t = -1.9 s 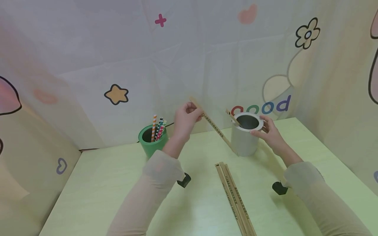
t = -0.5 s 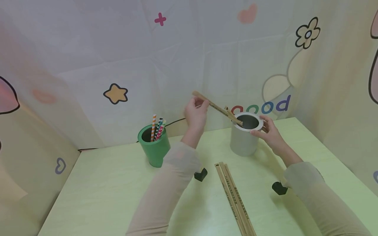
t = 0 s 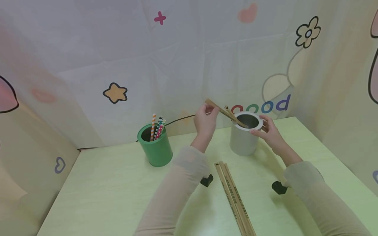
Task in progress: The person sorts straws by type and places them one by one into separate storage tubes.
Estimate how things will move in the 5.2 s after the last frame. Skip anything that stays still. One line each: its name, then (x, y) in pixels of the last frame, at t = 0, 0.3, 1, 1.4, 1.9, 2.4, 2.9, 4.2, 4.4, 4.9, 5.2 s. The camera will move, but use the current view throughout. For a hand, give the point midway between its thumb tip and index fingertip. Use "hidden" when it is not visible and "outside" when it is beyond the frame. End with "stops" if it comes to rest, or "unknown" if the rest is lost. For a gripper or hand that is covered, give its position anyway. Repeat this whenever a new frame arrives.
brown paper-wrapped straw: (230, 201) (230, 201) (230, 201) (230, 201) (230, 201) (230, 201) (230, 201) (229, 201) (227, 201) (220, 201) (217, 201)
left hand: (217, 108) (222, 113) (230, 118) (228, 122) (222, 128) (219, 148) (220, 160) (221, 168) (219, 169) (217, 170) (216, 173)

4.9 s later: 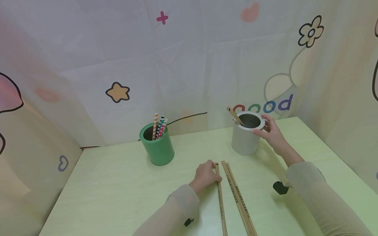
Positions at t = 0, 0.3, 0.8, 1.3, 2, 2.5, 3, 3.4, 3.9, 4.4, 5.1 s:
brown paper-wrapped straw: (221, 201) (218, 201) (214, 199) (204, 193) (209, 180) (221, 161) (229, 133) (224, 110) (223, 109) (229, 110) (235, 118)
left hand: (219, 170) (218, 173) (215, 172) (214, 169) (218, 156) (228, 144) (222, 116) (214, 100) (210, 99) (217, 100) (226, 111)

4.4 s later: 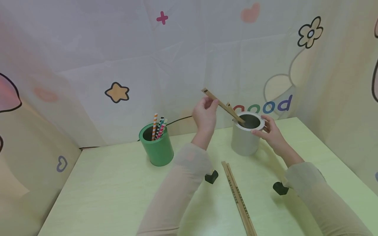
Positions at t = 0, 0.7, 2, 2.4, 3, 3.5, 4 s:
brown paper-wrapped straw: (229, 110) (235, 118) (236, 119) hidden hidden hidden hidden
left hand: (217, 101) (226, 112) (227, 126) (225, 136) (227, 154) (226, 163) (228, 167)

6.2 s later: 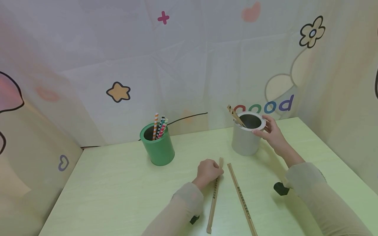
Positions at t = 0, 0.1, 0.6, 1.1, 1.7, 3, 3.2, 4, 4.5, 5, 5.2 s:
brown paper-wrapped straw: (215, 196) (215, 194) (218, 183) (223, 164) (225, 129) (221, 111) (226, 114) (236, 121) (239, 120) (239, 120) hidden
left hand: (220, 169) (219, 167) (219, 154) (222, 136) (215, 111) (208, 104) (214, 106) (230, 119) (234, 120) (231, 125) (229, 125)

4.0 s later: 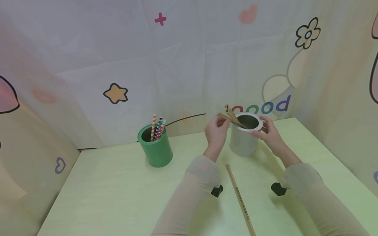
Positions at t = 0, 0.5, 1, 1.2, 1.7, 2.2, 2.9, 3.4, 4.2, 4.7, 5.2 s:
brown paper-wrapped straw: (240, 201) (240, 201) (240, 201) (240, 201) (240, 201) (240, 201) (240, 201) (241, 201) (234, 202) (225, 201) (222, 199)
left hand: (227, 119) (231, 120) (229, 126) (227, 126) (226, 135) (230, 152) (232, 164) (233, 168) (230, 168) (227, 167) (228, 165)

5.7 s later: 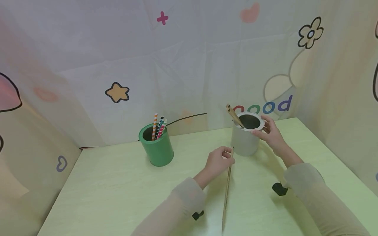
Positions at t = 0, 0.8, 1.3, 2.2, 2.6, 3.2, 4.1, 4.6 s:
brown paper-wrapped straw: (228, 189) (227, 127) (221, 113) (222, 112) (231, 116) (236, 119) stops
left hand: (231, 153) (218, 114) (205, 103) (208, 104) (217, 107) (229, 114) (234, 122) (228, 125)

